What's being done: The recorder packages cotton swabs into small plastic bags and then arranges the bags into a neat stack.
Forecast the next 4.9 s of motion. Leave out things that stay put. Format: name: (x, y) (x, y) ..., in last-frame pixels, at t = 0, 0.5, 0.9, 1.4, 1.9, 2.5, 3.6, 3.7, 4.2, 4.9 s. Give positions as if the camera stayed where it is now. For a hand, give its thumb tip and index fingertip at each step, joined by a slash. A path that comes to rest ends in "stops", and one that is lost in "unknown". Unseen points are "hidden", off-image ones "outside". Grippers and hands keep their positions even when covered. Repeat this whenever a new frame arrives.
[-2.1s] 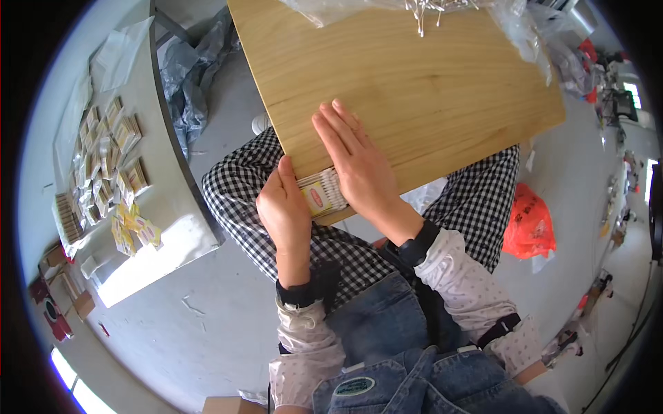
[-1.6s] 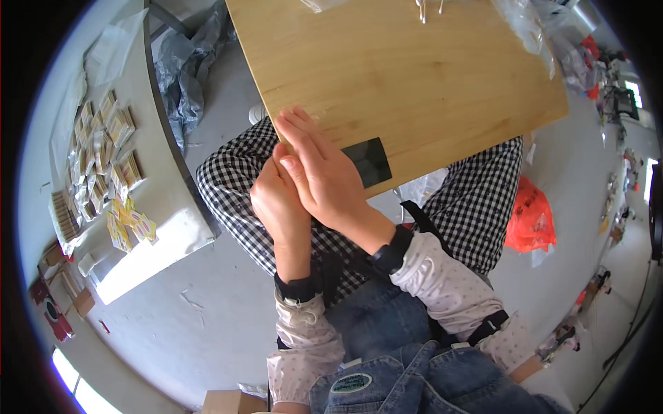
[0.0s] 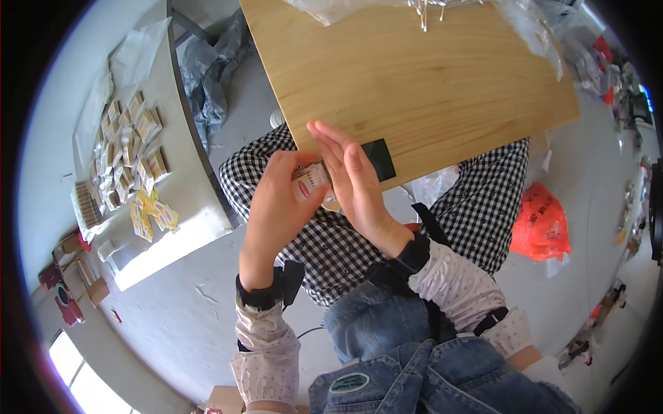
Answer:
small clear bag of cotton swabs: (311, 181) (259, 232) (427, 150) (439, 131) (432, 132) (434, 130) (427, 131) (427, 131) (431, 131) (440, 132)
left hand: (326, 190)/(313, 160) (272, 213)/(261, 207) (427, 158)/(413, 143) (430, 128)/(427, 124) (422, 130)/(420, 125) (416, 134)/(418, 119) (422, 130)/(419, 121) (421, 129)/(418, 121) (415, 126)/(414, 120) (428, 126)/(427, 117)
right hand: (352, 147)/(318, 124) (366, 204)/(347, 179) (462, 143)/(418, 123) (456, 122)/(426, 115) (444, 123)/(424, 114) (447, 125)/(425, 112) (442, 125)/(422, 114) (441, 125)/(422, 114) (446, 120)/(424, 113) (469, 112)/(423, 119)

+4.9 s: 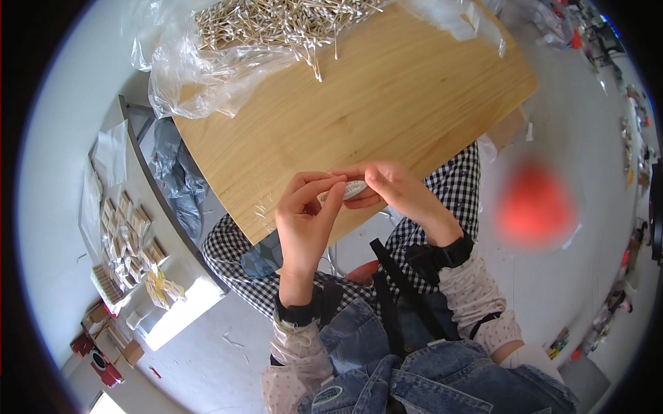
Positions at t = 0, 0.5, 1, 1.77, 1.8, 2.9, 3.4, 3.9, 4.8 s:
small clear bag of cotton swabs: (349, 190) (346, 190) (345, 190) (335, 206) (337, 211) (340, 201) (338, 202) (340, 204) (336, 207)
left hand: (339, 186)/(336, 177) (347, 199)/(342, 180) (341, 195)/(337, 183) (327, 220)/(326, 212) (327, 221)/(325, 212) (333, 208)/(329, 199) (335, 208)/(331, 199) (333, 213)/(331, 206) (328, 222)/(317, 203)
right hand: (364, 167)/(336, 178) (351, 193)/(332, 175) (356, 185)/(352, 179) (353, 204)/(353, 203) (354, 204)/(354, 204) (358, 193)/(356, 193) (348, 201)/(345, 197) (354, 199)/(352, 199) (353, 195)/(348, 194)

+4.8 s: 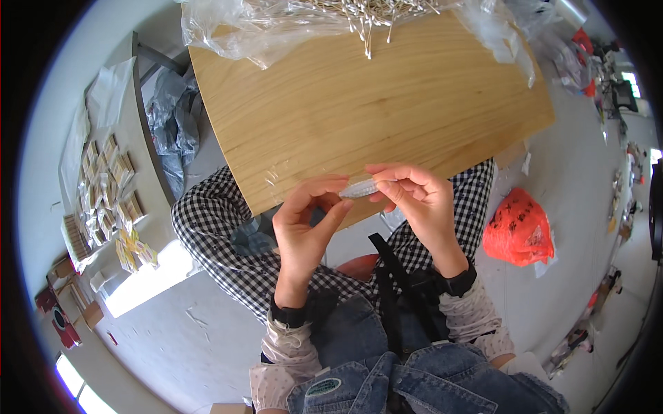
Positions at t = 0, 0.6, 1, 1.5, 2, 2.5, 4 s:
small clear bag of cotton swabs: (359, 188) (363, 188) (360, 187) (364, 186) (365, 186) (374, 173) (390, 241)
left hand: (346, 204)/(339, 180) (343, 190)/(343, 182) (358, 182)/(346, 174) (363, 195)/(354, 174) (360, 194)/(353, 173) (361, 178)/(363, 168) (390, 271)/(371, 231)
right hand: (383, 180)/(375, 177) (380, 181)/(377, 177) (371, 181)/(372, 177) (377, 188)/(370, 171) (378, 188)/(371, 172) (393, 175)/(388, 171) (434, 181)/(416, 212)

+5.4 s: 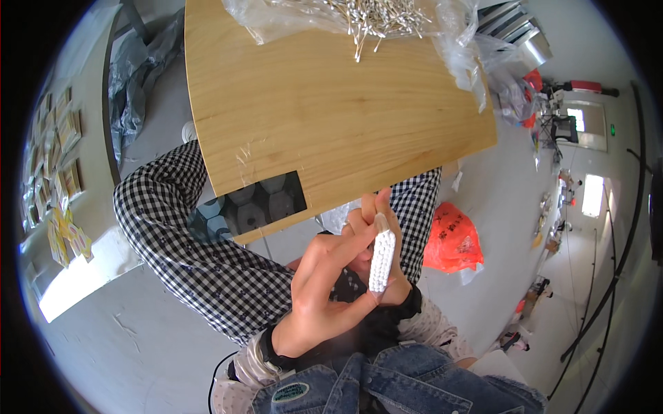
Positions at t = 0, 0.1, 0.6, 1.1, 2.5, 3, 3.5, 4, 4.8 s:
small clear bag of cotton swabs: (382, 255) (382, 257) (391, 256) (381, 259) (349, 180) stops
left hand: (382, 279)/(369, 230) (382, 280)/(370, 236) (370, 280)/(363, 244) (353, 277)/(349, 246) (329, 185)/(330, 185) (328, 185)/(328, 186) (333, 197)/(327, 192) (330, 190)/(328, 187) (336, 195)/(329, 191)
right hand: (389, 188)/(378, 227) (398, 189)/(382, 227) (454, 239)/(427, 238) (435, 260)/(419, 248) (362, 192)/(360, 183) (360, 194)/(358, 186) stops

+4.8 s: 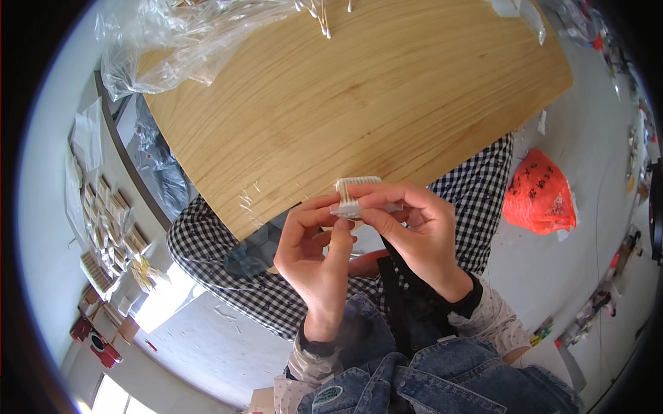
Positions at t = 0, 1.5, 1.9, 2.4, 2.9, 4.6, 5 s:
small clear bag of cotton swabs: (354, 197) (362, 253) (367, 262) (363, 263) (362, 260) (353, 193) (357, 180)
left hand: (343, 216)/(335, 212) (365, 263)/(342, 247) (364, 267)/(346, 259) (359, 272)/(343, 269) (355, 271)/(342, 261) (349, 208)/(341, 192) (349, 207)/(344, 197)
right hand: (367, 213)/(364, 201) (400, 242)/(403, 230) (385, 261)/(388, 255) (375, 273)/(381, 262) (375, 268)/(381, 257) (365, 200)/(360, 190) (372, 200)/(373, 194)

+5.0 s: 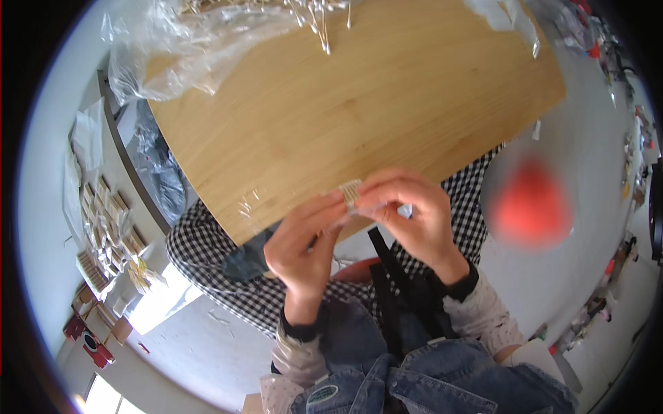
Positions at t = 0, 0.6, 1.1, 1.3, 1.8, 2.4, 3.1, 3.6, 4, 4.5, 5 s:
small clear bag of cotton swabs: (352, 198) (359, 213) (355, 206) (355, 209) (360, 210) (354, 213) (359, 252) (364, 334) (358, 346) (332, 303) (338, 322)
left hand: (344, 223)/(339, 214) (349, 228)/(343, 208) (350, 225)/(340, 205) (347, 220)/(330, 202) (355, 224)/(352, 211) (345, 228)/(342, 220) (348, 257)/(345, 253) (325, 332)/(321, 323) (322, 343)/(314, 338) (351, 332)/(333, 338) (381, 345)/(344, 363)
right hand: (366, 217)/(367, 212) (370, 220)/(366, 202) (370, 217)/(363, 197) (375, 214)/(366, 195) (374, 221)/(369, 203) (368, 219)/(367, 215) (374, 270)/(370, 235) (375, 340)/(371, 332) (361, 354)/(358, 342) (364, 351)/(384, 330) (372, 330)/(380, 330)

